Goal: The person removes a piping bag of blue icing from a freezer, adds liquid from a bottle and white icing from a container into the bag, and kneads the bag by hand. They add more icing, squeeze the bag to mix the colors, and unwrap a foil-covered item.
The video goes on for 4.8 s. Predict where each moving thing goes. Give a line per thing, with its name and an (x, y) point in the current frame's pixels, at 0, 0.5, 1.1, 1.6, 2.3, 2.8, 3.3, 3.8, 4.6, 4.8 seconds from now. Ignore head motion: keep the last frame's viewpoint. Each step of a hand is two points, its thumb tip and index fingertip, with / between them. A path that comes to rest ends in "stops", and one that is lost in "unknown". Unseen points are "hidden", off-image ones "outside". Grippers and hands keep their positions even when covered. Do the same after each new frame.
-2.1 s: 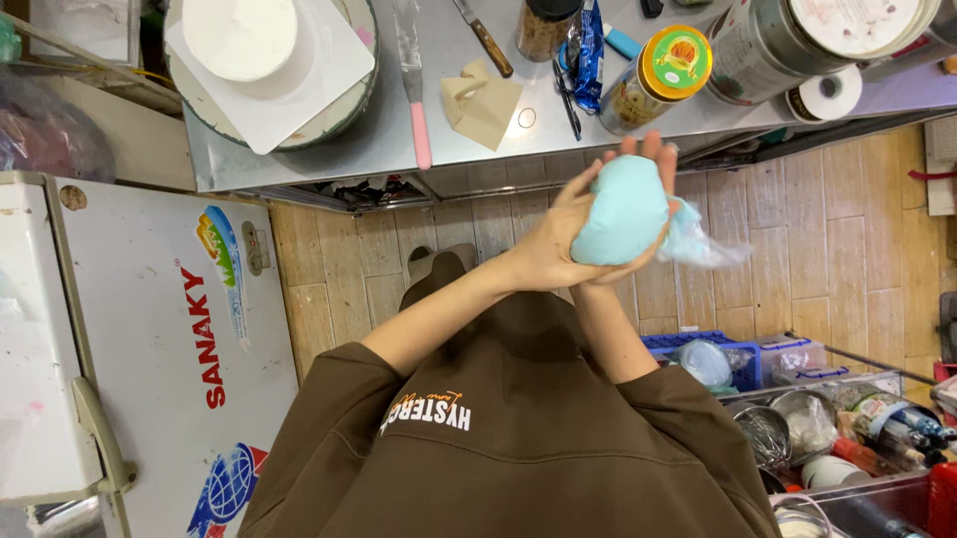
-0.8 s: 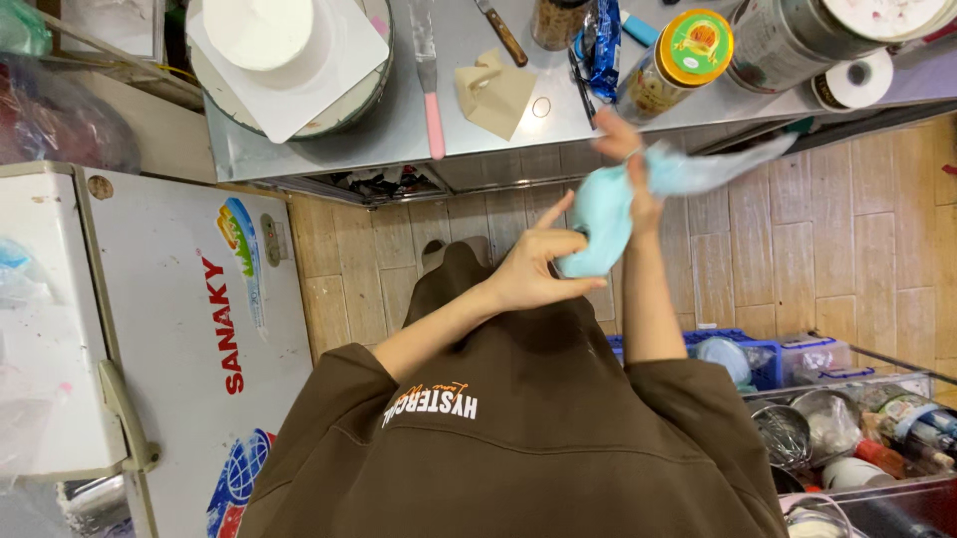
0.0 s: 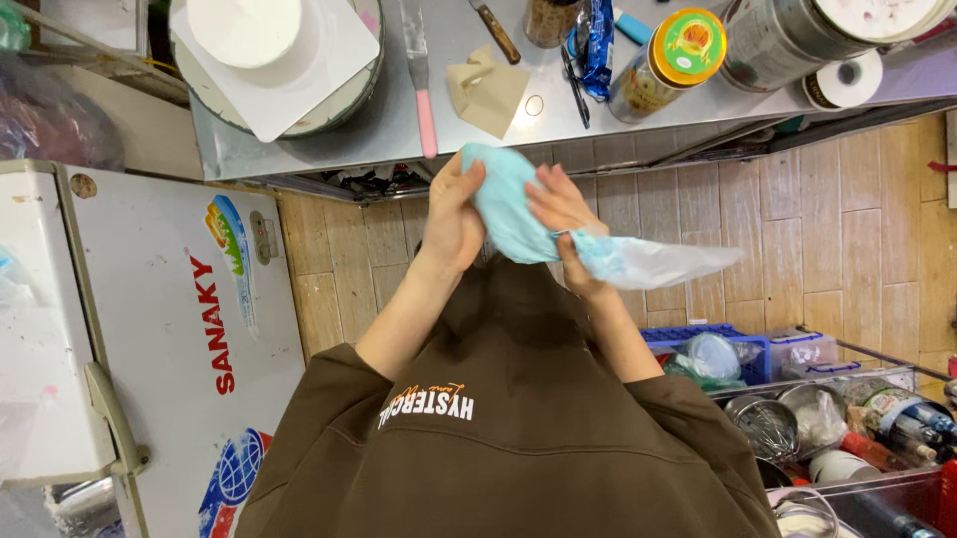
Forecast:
piping bag of light blue icing: (516, 209) (608, 194) (611, 188) (645, 194) (615, 208) (584, 199) (571, 202) (499, 129) (210, 84) (185, 72)
left hand: (488, 171)/(495, 151) (606, 245)/(615, 188) (609, 227)/(611, 165) (632, 257)/(650, 222) (538, 253)/(544, 199) (552, 201)/(570, 213) (555, 201)/(578, 183) (370, 168)/(414, 161) (118, 146)/(77, 128) (90, 128)/(54, 119)
right hand: (561, 234)/(532, 198) (636, 196)/(630, 151) (667, 191)/(650, 138) (704, 220)/(685, 156) (745, 144)/(700, 187) (675, 135)/(626, 155) (667, 172)/(608, 134) (594, 9)/(560, 73) outside/(301, 32) outside/(264, 11)

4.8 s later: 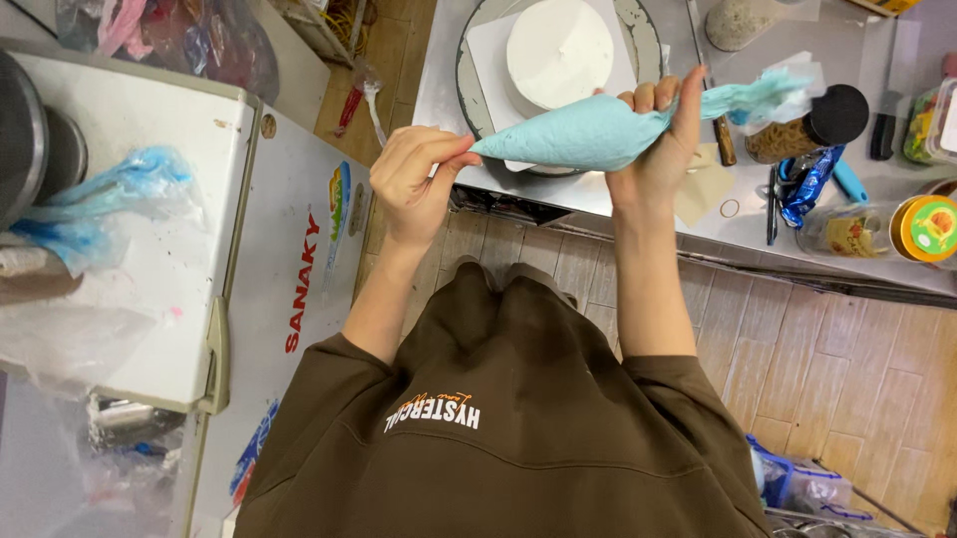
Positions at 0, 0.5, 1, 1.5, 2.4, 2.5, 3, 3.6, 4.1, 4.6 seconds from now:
piping bag of light blue icing: (586, 134) (629, 146) (386, 304) (216, 419) outside outside outside outside outside outside
left hand: (477, 151)/(467, 138) (505, 203)/(488, 202) (377, 319)/(360, 319) (254, 514)/(230, 504) outside outside outside outside outside outside
right hand: (710, 72)/(667, 105) (789, 65)/(731, 92) (389, 301)/(378, 299) (227, 345)/(222, 341) outside outside outside outside outside outside

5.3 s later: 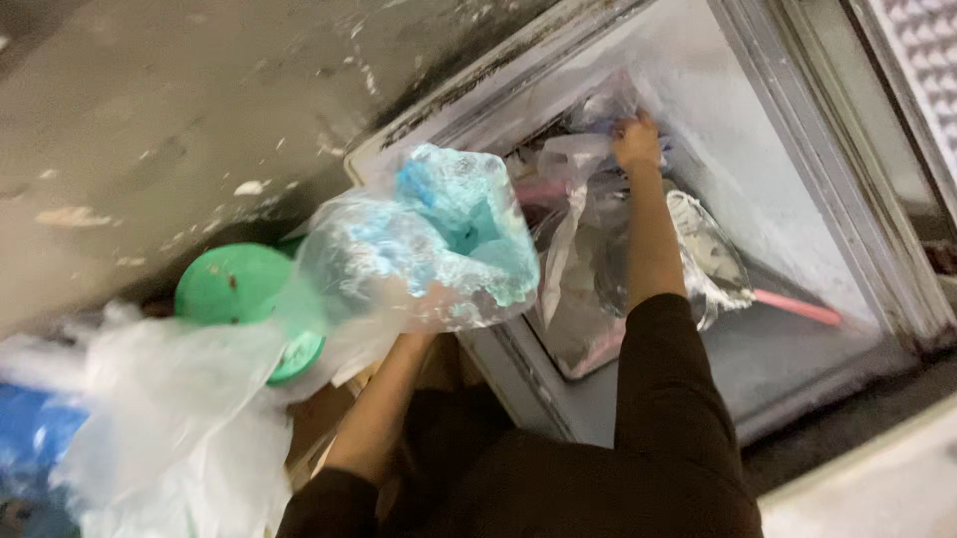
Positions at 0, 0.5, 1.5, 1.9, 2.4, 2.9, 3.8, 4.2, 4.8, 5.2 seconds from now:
piping bag of light blue icing: (449, 239) (446, 231) (407, 220) (424, 209) (393, 197) (450, 392) (494, 408) (464, 377) (499, 404) (404, 306)
piping bag of white icing: (603, 114) (603, 114) (595, 112) (589, 138) (641, 315) outside outside outside outside (806, 504)
left hand: (468, 267)/(463, 253) (461, 269)/(467, 262) (434, 266)/(472, 256) (474, 257)/(475, 236) (472, 255)/(453, 233) (421, 398)/(410, 368) (427, 403)/(420, 362) (411, 418)/(412, 375) (430, 399)/(423, 357) (396, 391)/(365, 353)
right hand: (606, 119)/(608, 113) (597, 120)/(604, 98) (596, 107)/(605, 90) (614, 132)/(621, 118) (739, 370)/(657, 247) outside/(809, 470) outside unknown

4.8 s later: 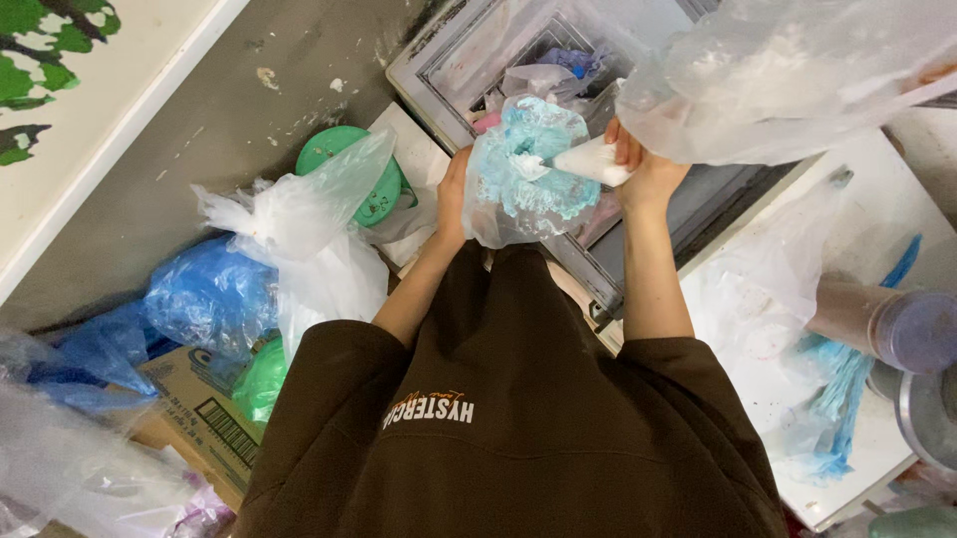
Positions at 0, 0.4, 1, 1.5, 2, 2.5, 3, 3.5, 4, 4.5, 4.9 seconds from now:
piping bag of light blue icing: (531, 167) (461, 125) (511, 137) (682, 258) outside outside outside outside outside outside outside
piping bag of white icing: (616, 158) (676, 79) hidden hidden hidden hidden hidden hidden hidden hidden hidden
left hand: (488, 177)/(479, 146) (464, 185)/(439, 168) (489, 193)/(453, 121) (724, 258)/(754, 160) outside outside outside outside outside outside outside
right hand: (654, 115)/(652, 113) (711, 63)/(708, 42) (520, 139)/(537, 116) (742, 302)/(741, 255) outside outside outside outside outside outside outside

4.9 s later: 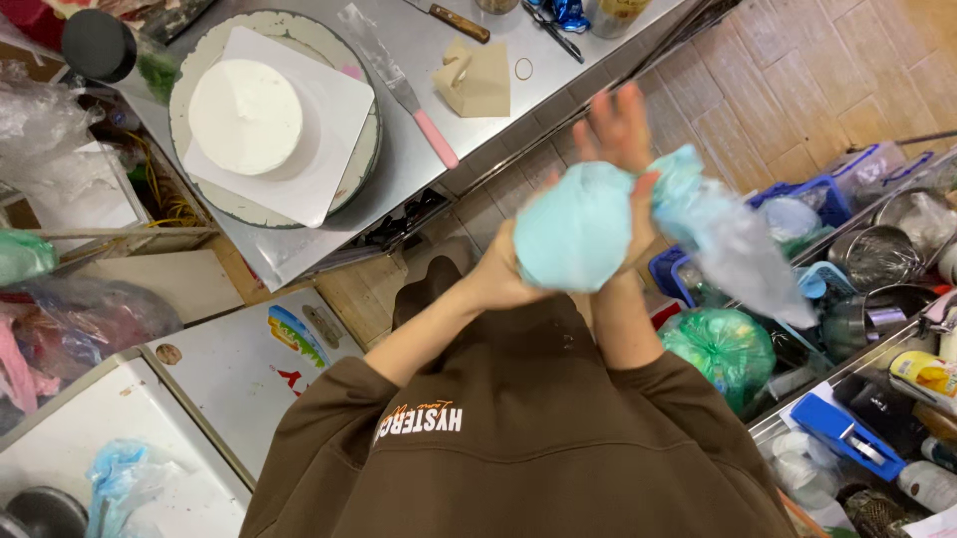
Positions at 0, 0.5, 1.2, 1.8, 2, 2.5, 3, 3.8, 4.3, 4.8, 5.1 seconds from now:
piping bag of light blue icing: (577, 229) (552, 200) (527, 163) (561, 188) (570, 187) (561, 195) (594, 200) (522, 194) (530, 233) (557, 211) (555, 196)
left hand: (570, 289)/(564, 201) (561, 266)/(557, 236) (468, 167)/(482, 147) (577, 242)/(573, 192) (568, 241)/(575, 180) (570, 265)/(577, 187) (551, 296)/(550, 254) (538, 251)/(536, 212) (511, 255)/(531, 219) (545, 278)/(545, 219) (575, 276)/(572, 204)
right hand: (660, 177)/(616, 136) (615, 158)/(575, 110) (609, 176)/(567, 138) (605, 150)/(568, 115) (610, 164)/(597, 112) (612, 173)/(594, 117) (695, 145)/(673, 84) (562, 219)/(522, 178) (560, 211)/(517, 171) (591, 196)/(562, 147) (596, 179)/(594, 113)

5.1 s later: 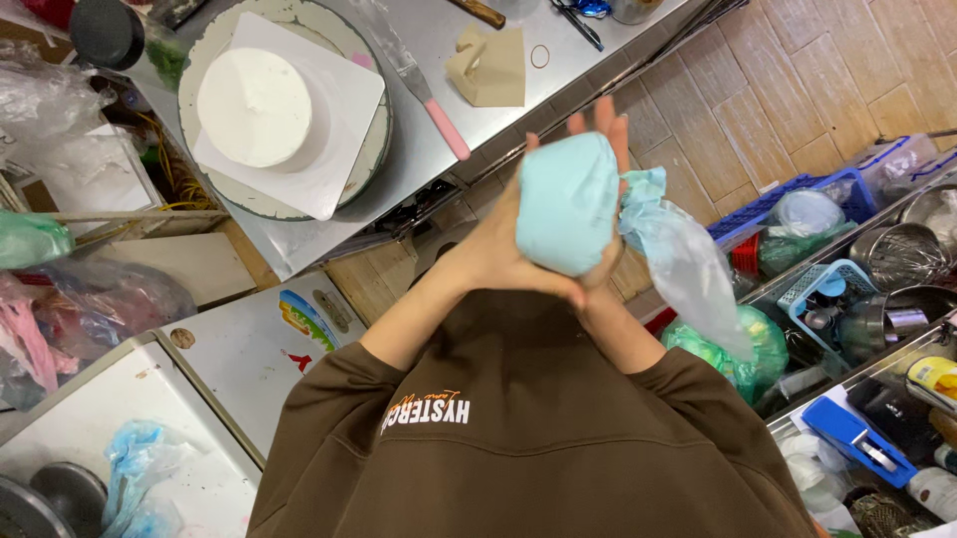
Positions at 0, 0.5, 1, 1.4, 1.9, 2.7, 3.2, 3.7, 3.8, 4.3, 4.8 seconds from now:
piping bag of light blue icing: (568, 202) (572, 182) (568, 186) (605, 206) (603, 192) (523, 217) (579, 219) (563, 196) (566, 180) (560, 200) (588, 193)
left hand: (585, 285)/(585, 211) (579, 249)/(584, 163) (561, 254)/(576, 195) (546, 278)/(547, 217) (540, 272)/(544, 238) (529, 222)/(535, 208) (598, 300)/(597, 246) (576, 256)/(581, 201) (567, 236)/(574, 181) (579, 295)/(555, 160) (589, 258)/(603, 208)
right hand: (612, 187)/(612, 115) (631, 183)/(621, 121) (631, 197)/(619, 134) (727, 158)/(696, 88) (698, 124)/(684, 58) (531, 216)/(513, 195) (625, 165)/(582, 121) (621, 163)/(599, 103) (620, 175)/(613, 113) (626, 203)/(613, 140) (630, 202)/(639, 132)

